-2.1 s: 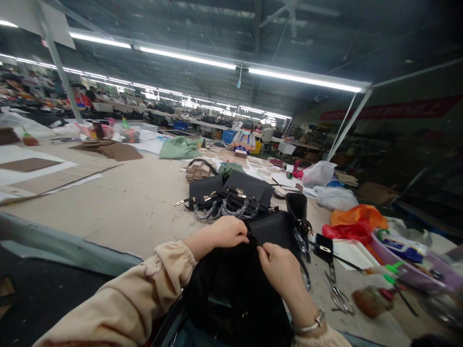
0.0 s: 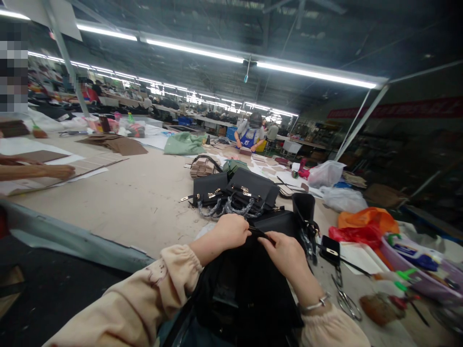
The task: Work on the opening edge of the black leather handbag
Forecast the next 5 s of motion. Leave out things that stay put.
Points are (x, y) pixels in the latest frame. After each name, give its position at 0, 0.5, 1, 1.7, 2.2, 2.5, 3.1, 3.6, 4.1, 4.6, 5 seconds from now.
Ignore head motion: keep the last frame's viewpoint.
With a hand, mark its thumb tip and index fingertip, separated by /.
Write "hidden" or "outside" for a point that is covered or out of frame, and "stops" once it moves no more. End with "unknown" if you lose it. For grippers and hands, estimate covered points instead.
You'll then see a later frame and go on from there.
large open black leather handbag: (246, 291) (246, 289) (245, 288) (240, 281) (242, 281) (240, 279) (241, 279) (244, 279) (243, 283) (238, 290) (236, 294)
left hand: (251, 233)/(244, 233) (252, 233)/(246, 231) (252, 233)/(246, 231) (246, 240)/(242, 237) (243, 235)/(250, 230) (246, 233)/(247, 235) (245, 226)/(239, 229) (245, 225)/(239, 228) (245, 224)/(239, 228) (245, 224)/(241, 227) (244, 228)/(239, 232)
right hand: (262, 237)/(264, 243) (261, 232)/(263, 238) (262, 232)/(265, 239) (258, 231)/(254, 230) (259, 229)/(257, 233) (259, 229)/(257, 232) (259, 228)/(257, 233) (259, 228)/(258, 232) (261, 241)/(257, 233) (259, 236)/(256, 226) (255, 230)/(254, 230)

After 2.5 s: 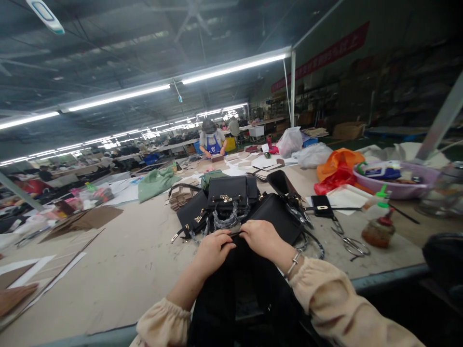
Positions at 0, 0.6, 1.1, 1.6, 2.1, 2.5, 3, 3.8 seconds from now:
large open black leather handbag: (245, 292) (246, 291) (248, 289) (249, 294) (249, 303) (250, 308) (250, 304) (249, 297)
left hand: (232, 244)/(235, 244) (229, 237)/(226, 243) (229, 235)/(226, 241) (229, 235)/(226, 241) (230, 234)/(227, 239) (230, 239)/(228, 245) (230, 245)/(226, 241) (221, 250)/(217, 255)
right hand: (242, 233)/(243, 235) (241, 232)/(244, 236) (241, 232)/(243, 235) (246, 244)/(242, 237) (244, 240)/(239, 231) (240, 236)/(240, 235) (241, 233)/(243, 233) (239, 232)/(242, 234)

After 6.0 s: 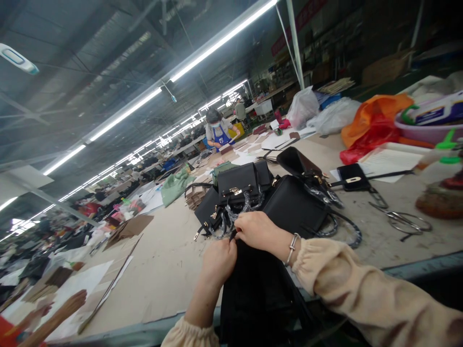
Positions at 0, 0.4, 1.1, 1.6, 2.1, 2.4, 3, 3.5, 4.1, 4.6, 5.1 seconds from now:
large open black leather handbag: (262, 297) (265, 293) (266, 291) (267, 289) (266, 288) (266, 287) (270, 288) stops
left hand: (232, 239)/(232, 250) (233, 239)/(232, 249) (235, 234)/(232, 243) (237, 235)/(233, 242) (238, 233)/(235, 241) (237, 232)/(233, 240) (235, 230)/(233, 238) (236, 229)/(234, 237) (234, 228)/(234, 229) stops
right hand: (237, 233)/(240, 232) (250, 232)/(239, 224) (243, 232)/(241, 231) (246, 233)/(242, 232) (244, 231)/(242, 231) (245, 230)/(241, 231) (242, 228)/(245, 230) (245, 228)/(243, 228) (241, 226)/(245, 227) (247, 225)/(252, 227) (246, 226)/(252, 227)

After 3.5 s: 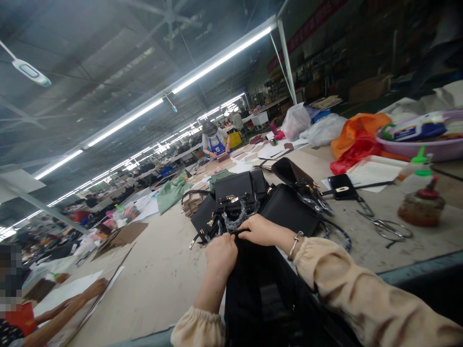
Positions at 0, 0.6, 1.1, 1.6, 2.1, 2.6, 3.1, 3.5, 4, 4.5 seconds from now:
right hand: (241, 235)/(239, 234) (238, 232)/(241, 233) (243, 231)/(248, 233) (242, 233)/(248, 233) (250, 230)/(252, 232) (238, 235)/(239, 230) (233, 233)/(239, 232) stops

